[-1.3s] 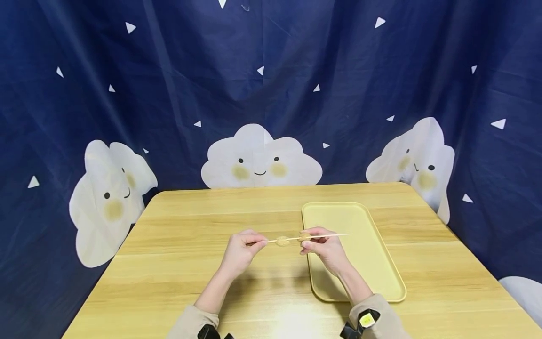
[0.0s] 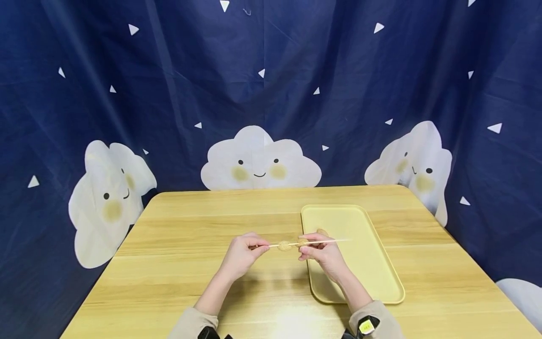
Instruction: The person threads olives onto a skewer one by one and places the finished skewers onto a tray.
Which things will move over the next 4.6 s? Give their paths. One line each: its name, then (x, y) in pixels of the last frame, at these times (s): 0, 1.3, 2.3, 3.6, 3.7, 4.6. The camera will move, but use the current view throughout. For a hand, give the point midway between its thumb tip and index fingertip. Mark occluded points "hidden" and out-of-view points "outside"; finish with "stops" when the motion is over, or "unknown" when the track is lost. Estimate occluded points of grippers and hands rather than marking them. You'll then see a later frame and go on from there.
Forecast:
yellow-brown olive: (303, 242) (298, 239) (290, 242) (285, 244) stops
yellow-brown olive: hidden (328, 249) (328, 248) (336, 235) stops
left hand: (269, 249) (265, 246) (259, 248) (255, 251) stops
right hand: (298, 246) (330, 240) (326, 248) (335, 235) stops

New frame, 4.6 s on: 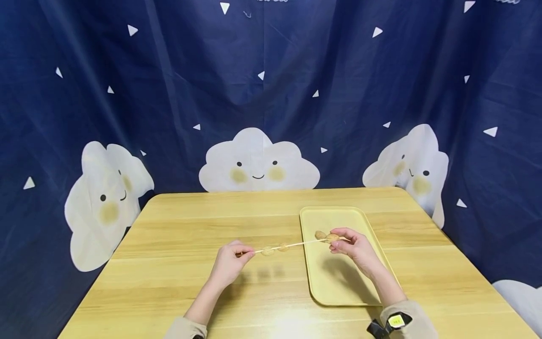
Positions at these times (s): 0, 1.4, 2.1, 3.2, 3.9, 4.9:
yellow-brown olive: (282, 248) (289, 250) (293, 249) (293, 249) (291, 247) (278, 245)
yellow-brown olive: (333, 238) (327, 240) (321, 240) (312, 242) (309, 240) (295, 239)
right hand: (331, 240) (324, 243) (318, 243) (309, 245) (313, 244) (325, 229)

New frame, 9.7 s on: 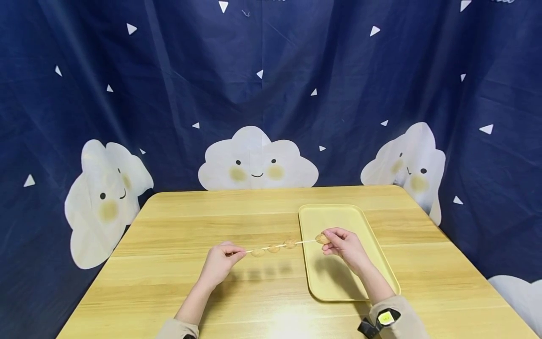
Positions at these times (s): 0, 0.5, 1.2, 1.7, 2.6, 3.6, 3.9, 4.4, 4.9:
wooden skewer: (280, 246) (281, 245) (281, 245) (284, 244) (288, 243) (295, 249) (301, 251) (315, 254) (318, 244)
yellow-brown olive: (274, 249) (274, 249) (274, 249) (278, 248) (283, 247) (297, 251) (305, 250) (318, 248) (321, 234)
yellow-brown olive: (290, 244) (290, 244) (291, 244) (295, 244) (299, 242) (311, 241) (315, 237) (325, 233) (322, 219)
yellow-brown olive: (323, 238) (320, 238) (321, 237) (319, 237) (317, 237) (324, 230) (326, 224) (332, 218) (325, 204)
left hand: (244, 255) (244, 256) (245, 254) (248, 253) (252, 253) (267, 271) (280, 278) (302, 285) (315, 270)
right hand: (322, 236) (321, 235) (321, 239) (319, 239) (318, 239) (325, 229) (327, 222) (335, 218) (370, 235)

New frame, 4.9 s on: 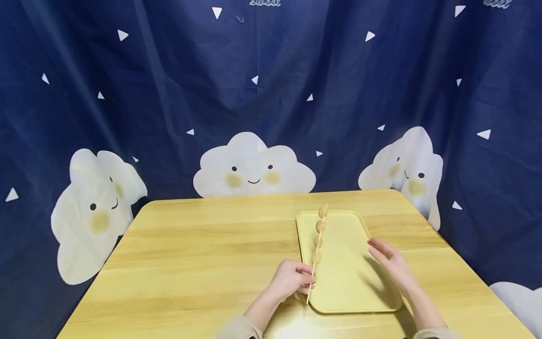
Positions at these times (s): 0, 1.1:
wooden skewer: (317, 252) (337, 264)
yellow-brown olive: (319, 242) (332, 252)
yellow-brown olive: (320, 226) (329, 240)
yellow-brown olive: (323, 211) (327, 227)
left hand: (314, 280) (343, 281)
right hand: (369, 242) (394, 288)

